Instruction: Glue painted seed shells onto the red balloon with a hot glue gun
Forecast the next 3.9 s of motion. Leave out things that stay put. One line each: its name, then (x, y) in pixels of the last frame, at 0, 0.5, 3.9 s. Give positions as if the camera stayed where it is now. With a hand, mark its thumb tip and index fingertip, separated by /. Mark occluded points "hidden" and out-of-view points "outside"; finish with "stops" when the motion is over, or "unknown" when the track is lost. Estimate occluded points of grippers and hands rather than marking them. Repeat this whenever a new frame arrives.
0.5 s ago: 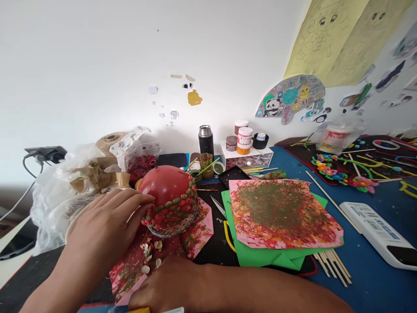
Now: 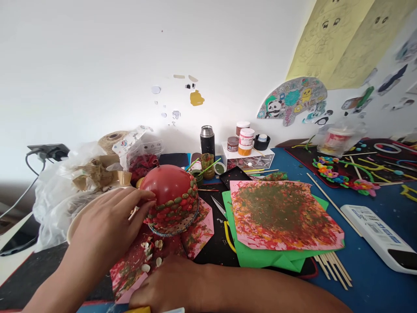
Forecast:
left hand: (147, 200)/(149, 200) (146, 197)/(150, 191) (174, 158)/(175, 170)

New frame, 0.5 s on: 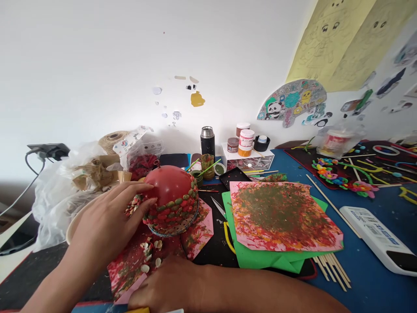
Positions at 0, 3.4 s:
left hand: (147, 197)/(151, 191) (175, 159)/(175, 170)

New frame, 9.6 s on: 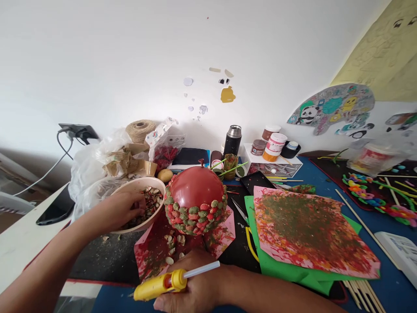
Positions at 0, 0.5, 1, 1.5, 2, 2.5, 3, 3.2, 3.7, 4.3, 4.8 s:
yellow hot glue gun: (160, 285) (159, 284) (158, 283) (158, 284) (158, 284) (159, 280) (165, 270) (172, 260) (196, 235) (204, 231) (204, 232)
painted seed shell: hidden hidden hidden hidden (143, 193) (138, 194) (141, 196) (140, 200) (151, 212) (157, 217) (158, 218)
right hand: outside/(165, 301) outside/(152, 296) outside/(141, 291) outside/(143, 294) outside/(145, 295) outside/(151, 291) (147, 306)/(156, 287) (155, 294)/(178, 274) (185, 254)/(187, 256) (197, 246)/(192, 252) (197, 248)/(204, 255)

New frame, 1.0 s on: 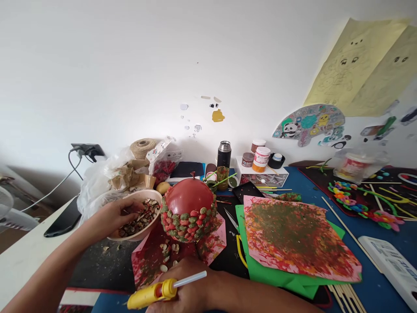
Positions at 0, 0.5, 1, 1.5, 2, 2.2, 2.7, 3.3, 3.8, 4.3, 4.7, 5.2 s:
yellow hot glue gun: (152, 294) (152, 294) (153, 294) (153, 290) (159, 278) (166, 268) (186, 238) (191, 233) stops
painted seed shell: hidden hidden (142, 205) (137, 204) (140, 206) (139, 209) (148, 219) (153, 221) (153, 223) (155, 221) (155, 221) (154, 218)
left hand: (142, 212)/(140, 208) (146, 210)/(144, 208) (143, 208)/(144, 204) (136, 205)/(138, 207) (138, 207)/(141, 206) (137, 211)/(140, 205) (145, 221)/(140, 217) (152, 223)/(148, 218) (153, 226)/(147, 219) (153, 225)/(147, 218) (155, 223)/(151, 217) (153, 220)/(149, 216)
right hand: outside/(135, 303) outside/(137, 304) outside/(140, 305) outside/(145, 302) (141, 312)/(151, 296) (148, 299)/(171, 281) (174, 252)/(179, 259) (182, 242)/(182, 253) (182, 242)/(192, 256) (183, 240)/(190, 256) (183, 240)/(188, 253) (184, 237)/(195, 250)

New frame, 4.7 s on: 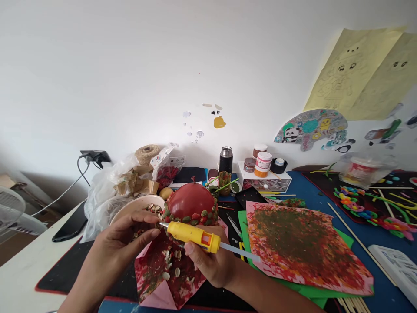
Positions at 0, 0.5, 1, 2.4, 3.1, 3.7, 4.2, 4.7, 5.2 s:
yellow hot glue gun: (194, 237) (196, 238) (195, 238) (192, 240) (192, 239) (190, 241) (190, 241) (189, 242) (188, 245)
left hand: (159, 228)/(155, 222) (157, 226)/(153, 221) (157, 228)/(153, 223) (156, 231)/(152, 226) (156, 231)/(153, 225) (155, 230)/(151, 226) (151, 233)/(149, 227) (151, 231)/(147, 228) (154, 233)/(149, 231)
right hand: (185, 245)/(190, 259) (186, 243)/(197, 257) (183, 244)/(193, 259) (182, 249)/(192, 260) (180, 250)/(187, 259) (176, 251)/(185, 260) (180, 252)/(189, 260) (179, 253)/(185, 260) (173, 257)/(185, 262)

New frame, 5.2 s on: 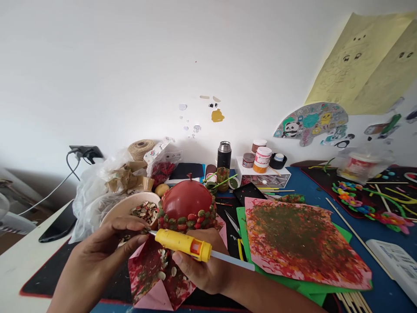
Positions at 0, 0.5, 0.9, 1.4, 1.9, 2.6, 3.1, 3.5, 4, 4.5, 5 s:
yellow hot glue gun: (184, 244) (184, 243) (186, 242) (188, 245) (186, 246) (184, 247) (184, 246) (183, 244) (183, 244) (180, 247) (193, 242)
painted seed shell: (148, 231) (146, 228) (149, 228) (151, 229) (148, 230) (148, 231) (148, 230) (149, 229) (150, 228) (148, 231) (149, 210)
left hand: (146, 234)/(141, 230) (142, 230)/(136, 226) (150, 230)/(146, 224) (145, 232)/(147, 221) (144, 233)/(146, 227) (145, 231)/(147, 227) (144, 231)/(147, 228) (148, 231)/(146, 228) (150, 230)/(149, 224) (147, 233)/(146, 226) (146, 216)/(145, 212)
right hand: (167, 259)/(180, 263) (172, 256)/(183, 263) (172, 256)/(181, 263) (173, 256)/(180, 262) (172, 262)/(182, 266) (165, 262)/(179, 264) (171, 260)/(178, 262) (168, 258)/(178, 262) (168, 259)/(181, 262) (163, 262)/(179, 264) (178, 257)/(183, 264)

